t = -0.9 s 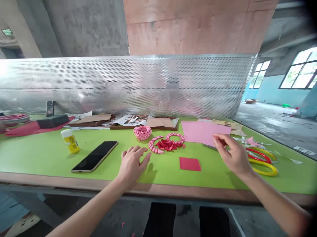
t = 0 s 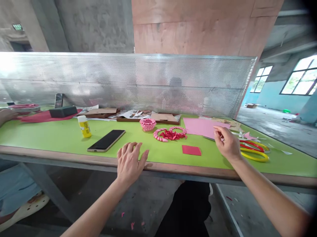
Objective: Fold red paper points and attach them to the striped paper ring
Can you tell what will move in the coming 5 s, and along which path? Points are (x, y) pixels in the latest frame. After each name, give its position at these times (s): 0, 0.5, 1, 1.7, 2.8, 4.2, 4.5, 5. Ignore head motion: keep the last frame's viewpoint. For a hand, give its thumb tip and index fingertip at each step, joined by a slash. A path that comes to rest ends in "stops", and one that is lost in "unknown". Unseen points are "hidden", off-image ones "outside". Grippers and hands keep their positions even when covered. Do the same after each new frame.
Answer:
red paper square: (191, 150) (191, 150) (190, 137) (186, 128) (186, 130) (187, 128) (187, 129) (186, 135)
left hand: (147, 152)/(143, 144) (147, 154)/(146, 147) (181, 140)/(178, 130) (184, 126)/(181, 133) (183, 128)/(185, 126) (182, 128)/(187, 128) (183, 135)/(186, 131) (186, 132)/(186, 139)
right hand: (217, 133)/(213, 127) (196, 147)/(195, 144) (192, 139)/(193, 138) (191, 123)/(191, 129) (191, 128)/(188, 126) (197, 123)/(189, 124) (189, 126)/(189, 132) (187, 133)/(187, 138)

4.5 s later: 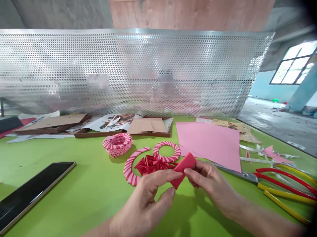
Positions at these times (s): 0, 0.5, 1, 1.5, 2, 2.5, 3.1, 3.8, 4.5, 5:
red paper square: (182, 170) (180, 188) (178, 185) (182, 188) (188, 204) (182, 214) (175, 182) (193, 162) (174, 182) (178, 182)
left hand: (174, 191)/(181, 175) (181, 185)/(180, 201) (181, 182)/(179, 196) (186, 188)/(181, 199) (181, 207)/(174, 215) (177, 210)/(172, 212) (174, 178)/(171, 190) (175, 187)/(169, 196) (176, 179)/(174, 192) (177, 181)/(176, 199)
right hand: (186, 169)/(187, 178) (182, 189)/(183, 197) (182, 181)/(183, 193) (179, 186)/(184, 194) (183, 207)/(188, 208) (186, 200)/(192, 208) (188, 168)/(181, 166) (195, 157)/(192, 161) (185, 170)/(180, 172) (179, 182)/(175, 177)

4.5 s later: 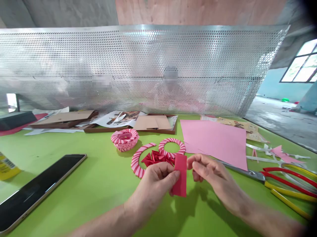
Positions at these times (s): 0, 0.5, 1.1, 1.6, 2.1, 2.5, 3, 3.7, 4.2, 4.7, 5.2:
red paper square: (180, 175) (184, 175) (185, 183) (184, 182) (184, 183) (184, 184) (181, 174) (184, 169) (189, 184) (188, 181) (188, 179)
left hand: (182, 172)/(180, 184) (183, 174)/(183, 190) (183, 173)/(184, 185) (180, 173)/(183, 187) (178, 176)/(183, 182) (181, 172)/(183, 188) (178, 166)/(181, 181) (182, 175)/(182, 190) (185, 185)/(183, 201) (183, 186)/(184, 199) (186, 184)/(183, 198)
right hand: (192, 163)/(186, 166) (186, 174)/(181, 170) (192, 179)/(182, 178) (191, 180)/(180, 175) (192, 179)/(181, 177) (191, 179)/(180, 176) (184, 178)/(192, 191) (187, 173)/(186, 184) (186, 176)/(188, 186) (190, 171)/(191, 188) (191, 170)/(195, 185)

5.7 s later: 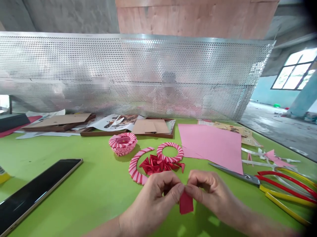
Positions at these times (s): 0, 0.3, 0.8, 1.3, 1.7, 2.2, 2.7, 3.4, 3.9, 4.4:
red paper square: (186, 201) (192, 197) (185, 180) (181, 173) (177, 167) (180, 172) (179, 171) (177, 175) stops
left hand: (184, 185)/(182, 198) (184, 192)/(180, 203) (183, 184)/(181, 192) (182, 175)/(179, 192) (172, 166)/(175, 182) (174, 169)/(179, 184) (179, 175)/(178, 183) (175, 170)/(179, 190) (181, 179)/(181, 192) (182, 179)/(187, 193)
right hand: (183, 191)/(195, 202) (187, 183)/(193, 194) (184, 188)/(188, 195) (184, 180)/(190, 192) (188, 173)/(186, 178) (187, 178)/(185, 184) (185, 179)/(183, 188) (196, 188)/(185, 190) (192, 192)/(186, 191) (187, 176)/(191, 182)

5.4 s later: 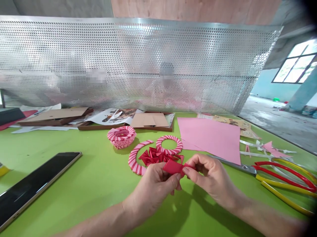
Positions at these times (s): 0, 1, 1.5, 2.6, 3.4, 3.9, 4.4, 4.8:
red paper square: (174, 168) (176, 167) (176, 165) (177, 166) (173, 157) (182, 169) stops
left hand: (185, 174)/(185, 181) (181, 175)/(185, 185) (183, 171)/(186, 185) (183, 176)/(183, 184) (173, 163)/(174, 169) (178, 172)/(175, 181) (175, 167)/(174, 177) (181, 166)/(181, 181)
right hand: (183, 169)/(189, 174) (183, 169)/(187, 183) (184, 167)/(185, 180) (181, 173)/(185, 181) (183, 167)/(187, 176) (182, 173)/(182, 181) stops

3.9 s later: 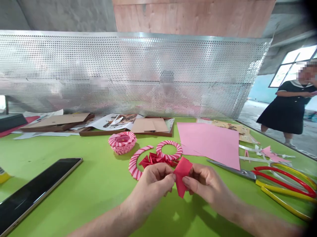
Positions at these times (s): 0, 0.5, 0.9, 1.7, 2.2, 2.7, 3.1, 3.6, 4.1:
red paper square: (182, 174) (182, 174) (181, 174) (181, 189) (182, 189) (182, 190) (182, 190) (180, 189) (180, 184)
left hand: (177, 177)/(175, 186) (174, 172)/(174, 183) (181, 172)/(181, 186) (179, 177)/(180, 196) (181, 176)/(181, 196) (181, 178)/(183, 196) (181, 182)/(183, 194) (179, 178)/(181, 190) (180, 175)/(181, 186)
right hand: (181, 179)/(182, 186) (182, 176)/(182, 185) (182, 177)/(182, 185) (188, 184)/(181, 182) (193, 187)/(180, 184) (190, 183)/(182, 181) (190, 184)/(182, 180) (191, 186)/(181, 184) (195, 184)/(181, 177)

